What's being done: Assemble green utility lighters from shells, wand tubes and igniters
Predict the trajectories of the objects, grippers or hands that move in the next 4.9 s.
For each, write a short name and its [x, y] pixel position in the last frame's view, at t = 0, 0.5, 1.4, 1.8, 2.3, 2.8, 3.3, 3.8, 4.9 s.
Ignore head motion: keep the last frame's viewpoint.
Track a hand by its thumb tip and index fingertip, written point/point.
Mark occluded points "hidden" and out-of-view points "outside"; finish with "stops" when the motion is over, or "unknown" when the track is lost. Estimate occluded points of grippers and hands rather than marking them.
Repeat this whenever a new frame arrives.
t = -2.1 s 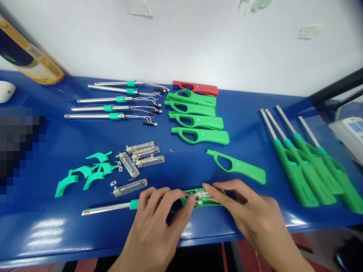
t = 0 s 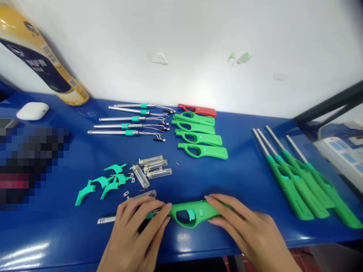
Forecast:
left hand: [157, 215]/[171, 207] [153, 215]/[169, 206] [151, 219]/[171, 207] [152, 220]/[171, 206] [151, 218]/[172, 207] [152, 218]/[172, 204] [152, 221]/[172, 205] [150, 223]/[171, 208] [153, 220]/[171, 201]
right hand: [224, 220]/[206, 202] [221, 217]/[205, 200] [219, 215]/[205, 199] [221, 217]/[206, 198] [220, 214]/[205, 196] [221, 211]/[204, 196] [218, 217]/[205, 200] [218, 223]/[204, 203] [211, 225]/[206, 205]

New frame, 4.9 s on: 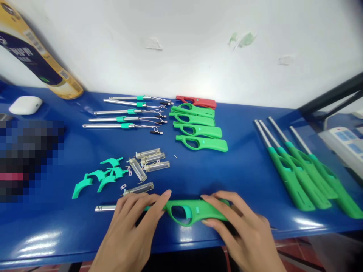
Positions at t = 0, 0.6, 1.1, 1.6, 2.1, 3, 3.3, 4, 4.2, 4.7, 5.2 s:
green lighter shell cover: [199, 210] [231, 188] [228, 186] stops
green lighter body with metal wand: [174, 212] [178, 211] [181, 210] [184, 209] stops
left hand: [151, 212]/[169, 193] [155, 214]/[172, 200] [161, 213]/[178, 207] [166, 218]/[182, 207] [165, 216]/[181, 205] [167, 222]/[181, 208] [166, 222]/[180, 209] [164, 218]/[180, 207] [164, 216]/[180, 207] [164, 220]/[180, 208] [163, 220]/[179, 209]
right hand: [209, 216]/[204, 197] [239, 195]/[237, 181] [199, 227]/[188, 209] [200, 220]/[189, 205] [201, 219]/[191, 205] [201, 217]/[193, 205] [202, 218]/[193, 208] [200, 216]/[191, 206] [199, 217]/[190, 206] [195, 212]/[185, 206] [194, 209]/[185, 203]

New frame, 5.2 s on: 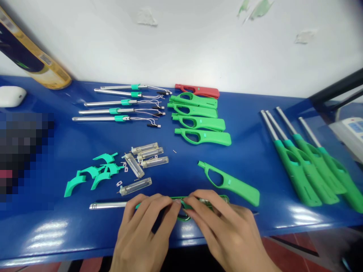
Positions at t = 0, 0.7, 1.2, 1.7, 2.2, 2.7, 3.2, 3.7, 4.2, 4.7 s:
green lighter shell cover: [230, 182] [230, 182] [230, 182] [230, 182] [230, 182] [230, 182] [230, 182] [230, 182] [238, 190] [197, 209]
green lighter body with metal wand: [183, 204] [182, 205] [182, 205] [183, 207] [188, 207] [188, 205] [189, 204] [190, 205] [185, 208] [174, 214]
left hand: [161, 218]/[178, 206] [163, 217]/[179, 205] [163, 212]/[178, 200] [162, 215]/[180, 204] [171, 212]/[186, 205] [180, 216]/[200, 209] [177, 221]/[201, 210] [178, 220]/[200, 210] [146, 210]/[167, 201] [142, 211]/[165, 203]
right hand: [194, 207]/[185, 200] [194, 207]/[183, 201] [192, 209]/[182, 201] [248, 199]/[248, 179] [231, 207]/[207, 200] [230, 205]/[208, 201] [227, 206]/[208, 202] [244, 201]/[230, 185] [261, 207]/[252, 185] [230, 221]/[210, 204]

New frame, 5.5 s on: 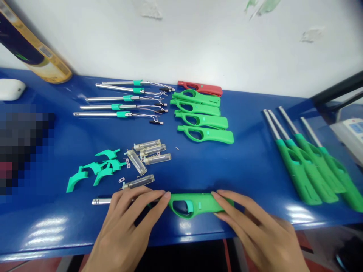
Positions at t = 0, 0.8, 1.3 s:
green lighter shell cover: [201, 204] [199, 203] [201, 218]
green lighter body with metal wand: [177, 206] [171, 204] [172, 212]
left hand: [146, 211]/[169, 196] [127, 218]/[143, 202] [135, 218]/[153, 205]
right hand: [233, 214]/[212, 198] [229, 213]/[208, 197] [216, 229]/[211, 206]

